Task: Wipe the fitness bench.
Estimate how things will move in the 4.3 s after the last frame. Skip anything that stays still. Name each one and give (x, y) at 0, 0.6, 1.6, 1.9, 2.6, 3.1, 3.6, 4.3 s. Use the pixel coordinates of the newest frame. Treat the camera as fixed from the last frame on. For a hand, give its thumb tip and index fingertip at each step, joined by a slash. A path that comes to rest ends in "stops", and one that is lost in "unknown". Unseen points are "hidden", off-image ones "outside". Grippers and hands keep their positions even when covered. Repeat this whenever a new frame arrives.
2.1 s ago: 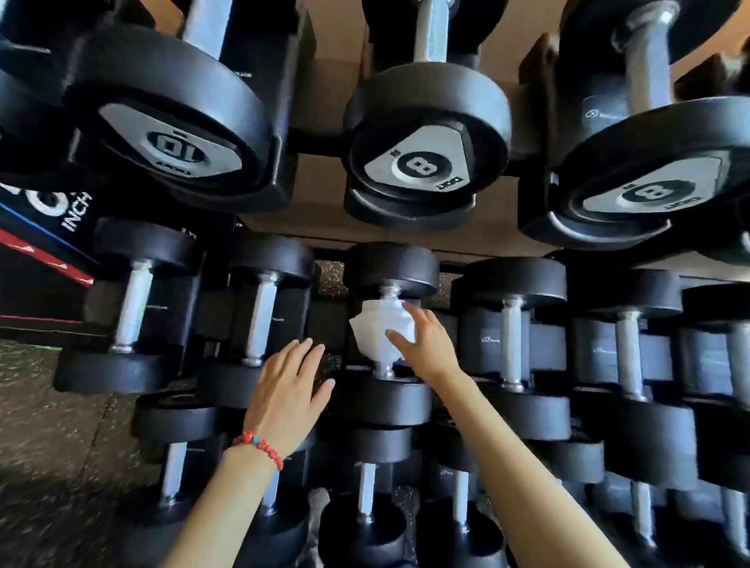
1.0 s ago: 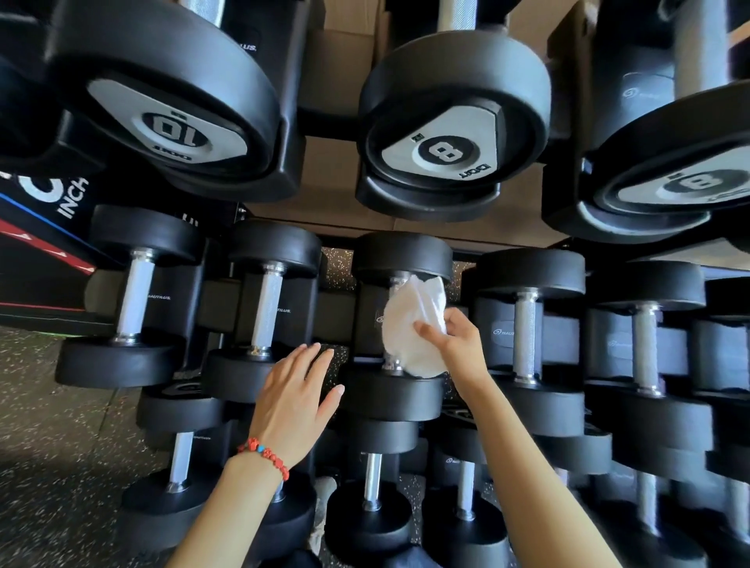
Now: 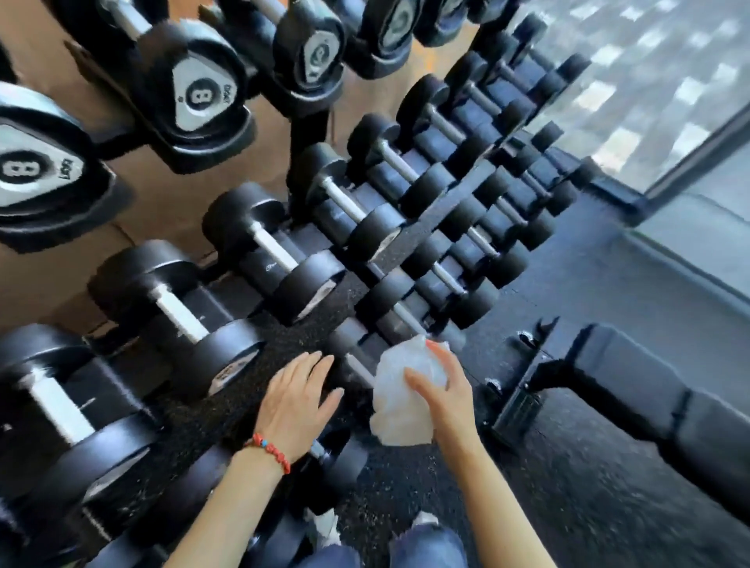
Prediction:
white towel: (407, 392) (731, 511) (711, 387) (662, 379) (634, 392) (619, 382) (614, 362) (611, 380)
left hand: (335, 391)/(326, 359) (631, 445)/(604, 414) (644, 352)/(649, 334) (624, 359)/(614, 347) (601, 367)/(596, 355) (590, 358)/(590, 348) (580, 354)/(579, 344) (598, 354)/(596, 344)
right hand: (407, 371)/(423, 340) (733, 487)/outside (708, 378)/(730, 376) (657, 375)/(674, 370) (633, 384)/(644, 389) (616, 374)/(629, 381) (613, 355)/(626, 359) (607, 371)/(619, 377)

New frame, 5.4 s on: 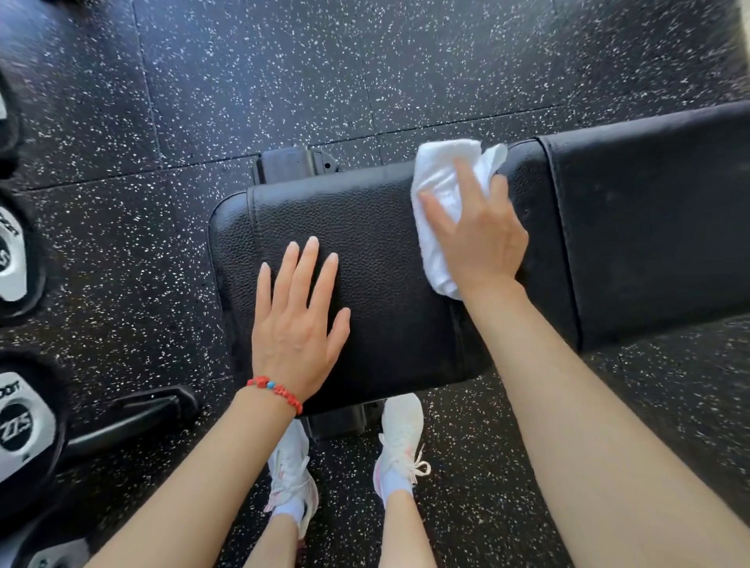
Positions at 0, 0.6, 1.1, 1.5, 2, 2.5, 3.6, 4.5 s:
white towel: (448, 208) (469, 246) (542, 300) (521, 208) (568, 294) (576, 214) (622, 255) outside
left hand: (339, 301)/(324, 253) (340, 301)/(325, 253) (394, 322)/(387, 271) (438, 291)/(419, 246) (441, 290)/(421, 241) (519, 246)/(499, 202) (556, 237)/(538, 192) (666, 210)/(642, 164)
right hand: (424, 194)/(461, 162) (443, 227)/(483, 200) (511, 294)/(555, 265) (494, 193)/(534, 161) (550, 283)/(572, 249) (551, 212)/(583, 172) (611, 232)/(630, 215) outside

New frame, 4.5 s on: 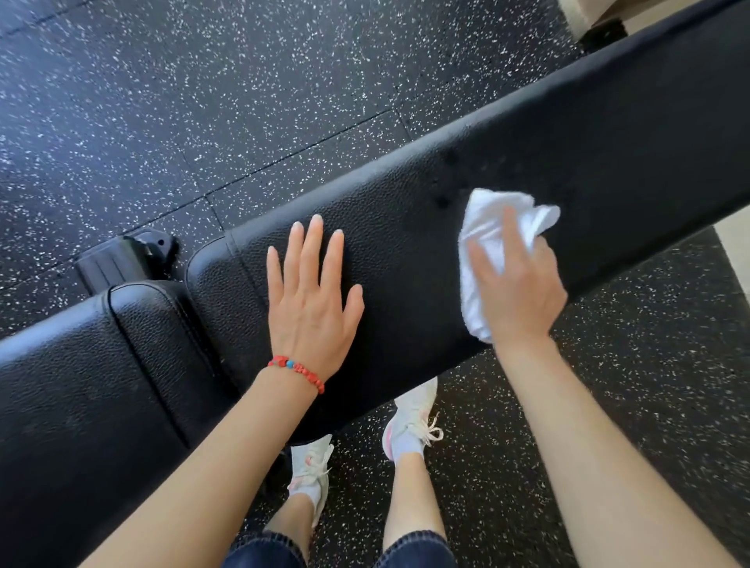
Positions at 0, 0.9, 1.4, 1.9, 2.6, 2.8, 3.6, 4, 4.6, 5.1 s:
white towel: (497, 254) (499, 147) (528, 137) (608, 172) (597, 229) (630, 206) (647, 147) (661, 96) (651, 79) (687, 78)
left hand: (353, 282)/(331, 235) (376, 266)/(346, 228) (414, 246)/(387, 204) (483, 207)/(471, 162) (531, 198)/(514, 156) (560, 187)/(545, 145) (587, 163)/(565, 121) (583, 164)/(562, 121) (633, 129)/(609, 90) (627, 130)/(604, 92)
right hand: (474, 240)/(503, 209) (487, 125)/(512, 94) (513, 120)/(536, 102) (591, 154)/(622, 130) (587, 216)/(603, 200) (628, 189)/(639, 172) (642, 133)/(655, 117) (675, 61)/(667, 49) (646, 69)/(649, 52) (681, 68)/(685, 51)

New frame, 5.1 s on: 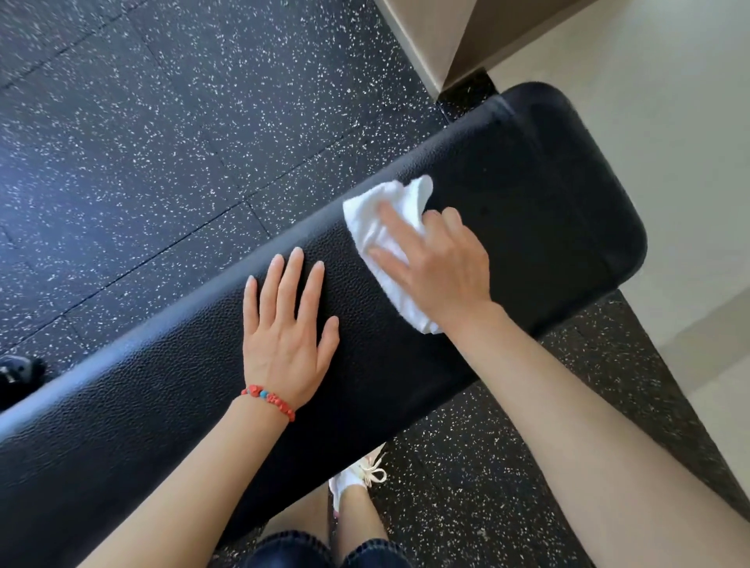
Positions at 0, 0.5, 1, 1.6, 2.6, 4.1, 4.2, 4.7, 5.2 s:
white towel: (391, 246) (443, 253) (507, 268) (538, 204) (603, 199) outside outside hidden hidden
left hand: (330, 312)/(311, 264) (389, 262)/(378, 212) (415, 232)/(400, 182) (435, 233)/(422, 185) (483, 237)/(476, 186) outside outside unknown
right hand: (373, 243)/(391, 212) (430, 244)/(447, 219) (489, 253)/(508, 231) (520, 190)/(538, 168) (593, 175)/(609, 167) outside outside unknown

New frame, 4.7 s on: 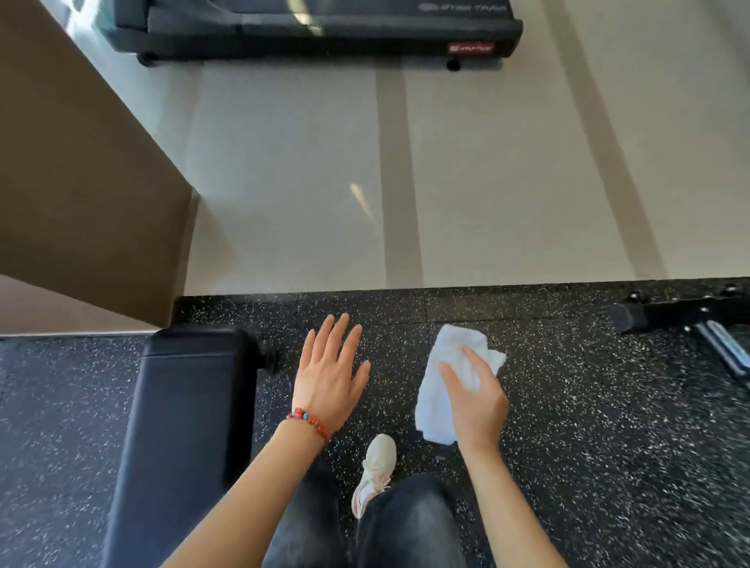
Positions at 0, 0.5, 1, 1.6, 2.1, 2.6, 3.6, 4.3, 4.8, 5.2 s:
white towel: (452, 382) (578, 334) (673, 268) outside outside outside outside outside outside outside
left hand: (362, 366)/(352, 331) (506, 278)/(502, 243) (615, 204)/(618, 181) outside outside outside outside outside outside outside
right hand: (440, 363)/(457, 348) (573, 311)/(589, 305) (675, 248)/(694, 250) outside outside outside outside outside outside outside

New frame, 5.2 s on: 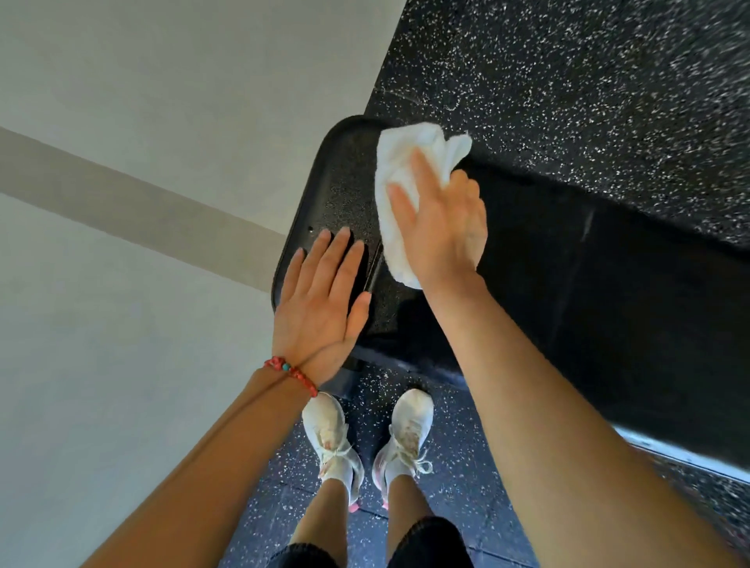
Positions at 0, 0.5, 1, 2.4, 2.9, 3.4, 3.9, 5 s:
white towel: (415, 198) (457, 212) (488, 280) (604, 278) (606, 330) (624, 364) (722, 282) (705, 391)
left hand: (363, 285)/(353, 243) (377, 278)/(366, 232) (375, 281)/(364, 236) (473, 308)/(467, 258) (547, 305)/(544, 261) (561, 302)/(551, 259) (595, 279)/(590, 236) (605, 292)/(607, 248)
right hand: (396, 180)/(422, 153) (444, 194)/(474, 169) (476, 265)/(499, 255) (592, 258)/(625, 238) (591, 311)/(624, 294) (621, 349)/(629, 329) (716, 261)/(735, 250) (696, 371)/(717, 363)

